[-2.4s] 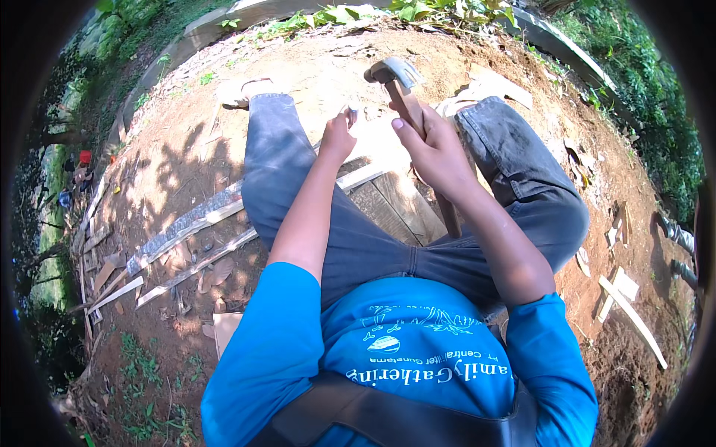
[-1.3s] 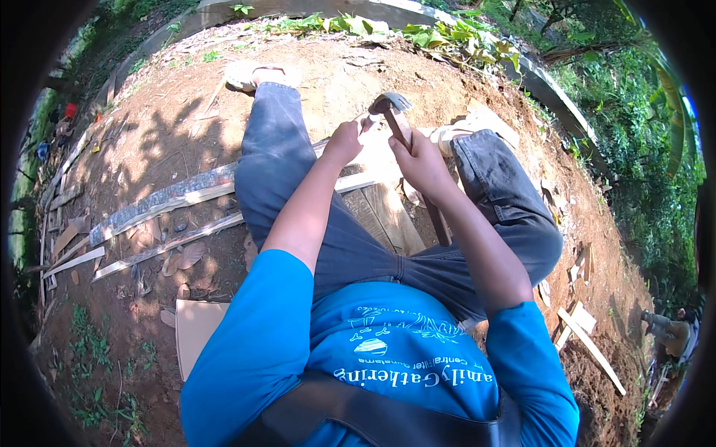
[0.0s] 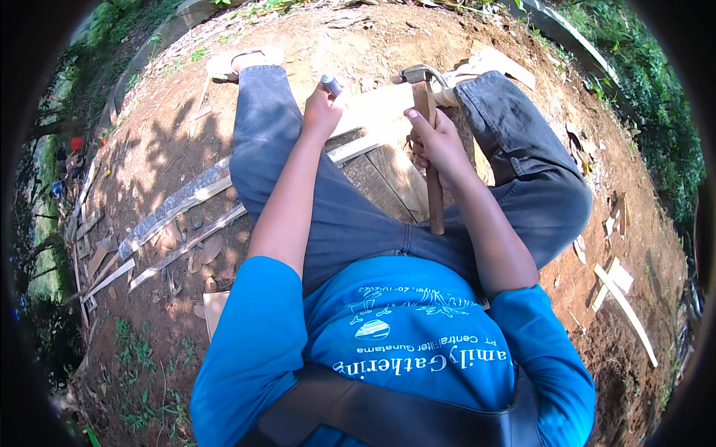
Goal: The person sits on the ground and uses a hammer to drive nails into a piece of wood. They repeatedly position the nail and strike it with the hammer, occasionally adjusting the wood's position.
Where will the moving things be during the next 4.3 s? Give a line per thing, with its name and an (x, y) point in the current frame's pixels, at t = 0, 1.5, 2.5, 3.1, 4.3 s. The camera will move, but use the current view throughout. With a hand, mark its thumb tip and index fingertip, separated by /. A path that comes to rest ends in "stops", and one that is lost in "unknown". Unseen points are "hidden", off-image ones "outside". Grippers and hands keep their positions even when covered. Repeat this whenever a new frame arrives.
claw hammer with wooden handle: (426, 121) (461, 50) (399, 84) (415, 100) (427, 118)
blue-handled chisel: (330, 89) (352, 95) (355, 96) (353, 94) (333, 99)
left hand: (344, 94)/(340, 88) (351, 105)/(349, 90) (350, 110)/(354, 95) (347, 105)/(350, 96) (343, 107)/(342, 97)
right hand: (408, 111)/(418, 122) (435, 50)/(421, 44) (377, 95)/(384, 95) (396, 104)/(407, 115) (407, 114)/(417, 125)

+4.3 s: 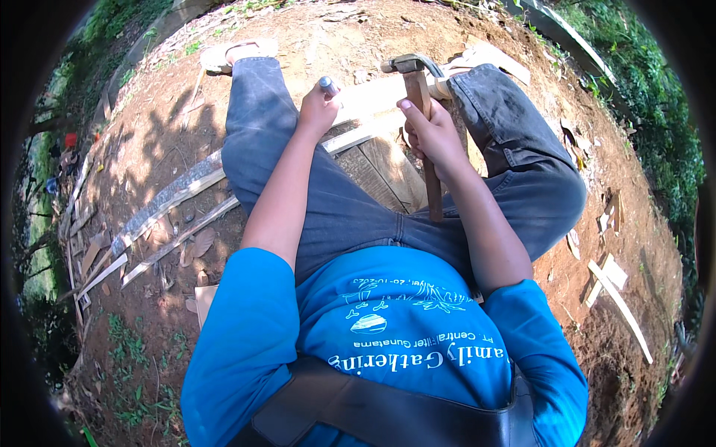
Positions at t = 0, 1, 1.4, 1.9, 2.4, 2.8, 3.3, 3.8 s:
claw hammer with wooden handle: (421, 107) (397, 100) (391, 107) (425, 76) (425, 86) (444, 104) (429, 108) (424, 110)
blue-handled chisel: (327, 89) (357, 86) (352, 89) (355, 88) (358, 85) (348, 74) (318, 88) (328, 91)
left hand: (336, 98)/(335, 88) (358, 92)/(357, 86) (355, 94)/(353, 88) (358, 92)/(357, 90) (361, 96)/(357, 86) (357, 82)/(351, 77) (329, 95)/(323, 85) (338, 98)/(334, 92)
right hand: (400, 103)/(410, 114) (382, 101)/(392, 99) (379, 107)/(395, 108) (388, 87)/(400, 90) (405, 88)/(412, 98) (429, 98)/(431, 108) (409, 102)/(418, 113) (404, 105)/(412, 114)

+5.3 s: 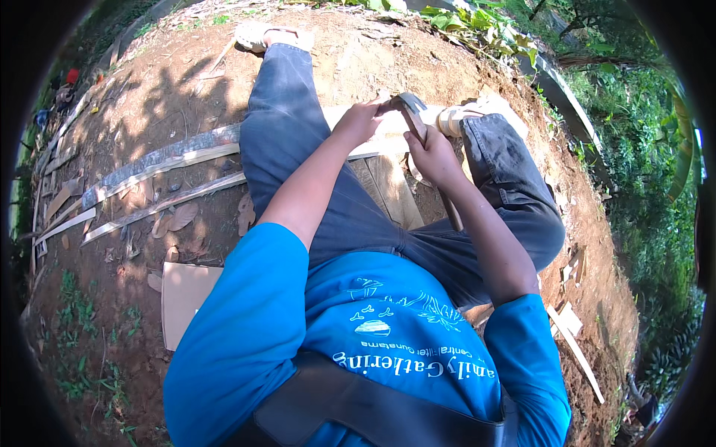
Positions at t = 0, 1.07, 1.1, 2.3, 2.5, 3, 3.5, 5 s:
claw hammer with wooden handle: (422, 136) (455, 131) (452, 129) (444, 142) (444, 141) (427, 135) (466, 105) (452, 138)
blue-handled chisel: (380, 110) (369, 89) (354, 80) (360, 104) (370, 107) (383, 110) (381, 107) (348, 106)
left hand: (384, 114)/(380, 108) (370, 104)/(366, 97) (365, 99)/(361, 93) (370, 113)/(364, 108) (377, 116)/(372, 110) (384, 118)/(383, 108) (381, 119)/(380, 113) (358, 114)/(353, 103)
right hand: (414, 124)/(420, 122) (438, 127)/(436, 133) (437, 126)/(434, 134) (430, 132)/(433, 144) (432, 131)/(429, 140) (427, 122)/(429, 128) (435, 112)/(436, 117) (442, 127)/(434, 135)

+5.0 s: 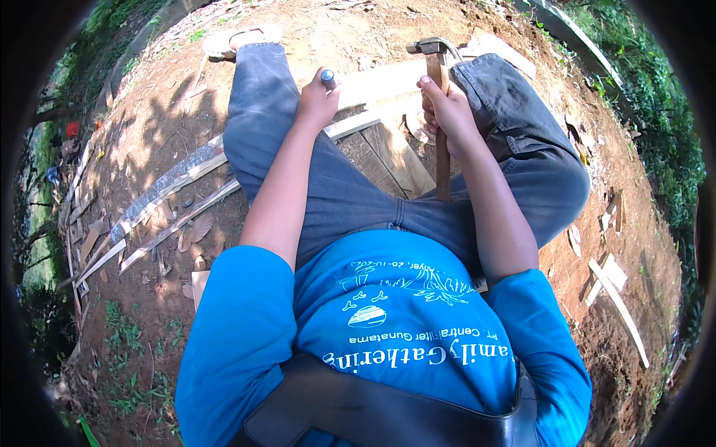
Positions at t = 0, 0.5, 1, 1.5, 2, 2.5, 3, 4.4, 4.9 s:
claw hammer with wooden handle: (439, 89) (435, 93) (431, 94) (454, 71) (481, 46) (416, 99) (437, 75) (378, 66) (369, 65)
blue-handled chisel: (328, 82) (338, 83) (343, 86) (372, 86) (364, 83) (364, 82) (365, 83) hidden hidden
left hand: (340, 87)/(332, 77) (348, 90)/(342, 83) (356, 92)/(349, 84) (372, 92)/(370, 80) (368, 94)/(370, 78) (371, 94)/(368, 82) (370, 94)/(366, 85) (442, 116)/(425, 106) (506, 117)/(488, 108)
right hand: (422, 80)/(419, 91) (417, 83)/(418, 94) (412, 86)/(416, 96) (440, 67)/(430, 75) (441, 54)/(433, 71) (400, 94)/(410, 98) (411, 80)/(419, 92) (362, 74)/(375, 68) (359, 76)/(368, 70)

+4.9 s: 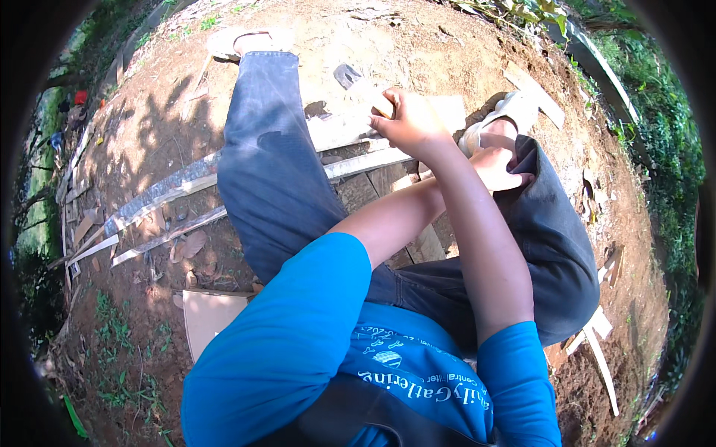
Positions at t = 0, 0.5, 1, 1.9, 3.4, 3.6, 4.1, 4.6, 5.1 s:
claw hammer with wooden handle: (384, 106) (386, 104) (397, 101) (410, 98) (453, 159) (443, 160) (430, 161) (401, 189) (449, 162)
blue-handled chisel: hidden hidden hidden hidden (345, 112) (349, 120) (353, 125) (364, 133) (372, 131)
left hand: (525, 182)/(508, 164) (522, 202)/(522, 182) (519, 191)/(528, 175) (517, 193)/(523, 183) (365, 117)/(353, 108) (367, 128)/(357, 119) (370, 134)/(364, 128) (380, 140)/(370, 133) (382, 139)/(373, 129)
right hand: (370, 120)/(382, 110) (372, 121)/(383, 114) (377, 115)/(385, 108) (379, 106)/(389, 104) (423, 151)/(431, 151) (418, 156)/(423, 157) (405, 158)/(412, 162) (389, 192)/(398, 171) (396, 186)/(400, 156)

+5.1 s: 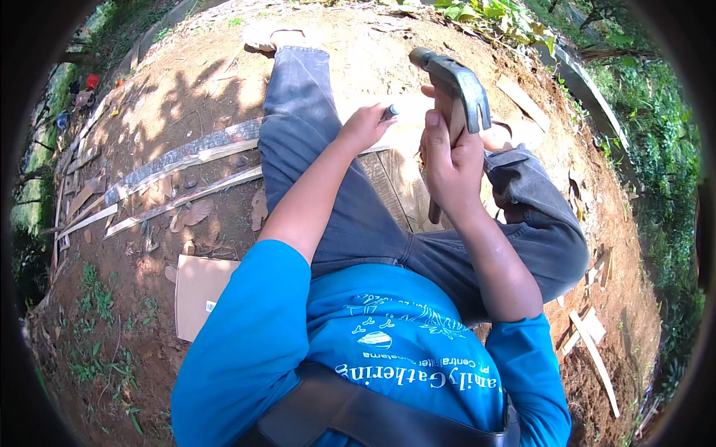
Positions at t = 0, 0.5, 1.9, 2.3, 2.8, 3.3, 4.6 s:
claw hammer with wooden handle: (454, 117) (422, 136) (440, 189) stops
blue-handled chisel: (387, 114) (381, 117) (235, 104) (243, 120) (252, 138) (251, 132) (346, 102)
left hand: (395, 121)/(387, 114) (391, 123)/(383, 117) (243, 103)/(236, 99) (261, 131)/(268, 131) (262, 136)/(257, 123) (261, 131)/(257, 120) (342, 104)/(350, 100)
right hand: (416, 124)/(418, 110) (412, 130)/(414, 124) (441, 110)/(459, 105) (437, 113)/(467, 108) (446, 110)/(473, 107) (447, 110)/(474, 107) (451, 95)/(464, 103)

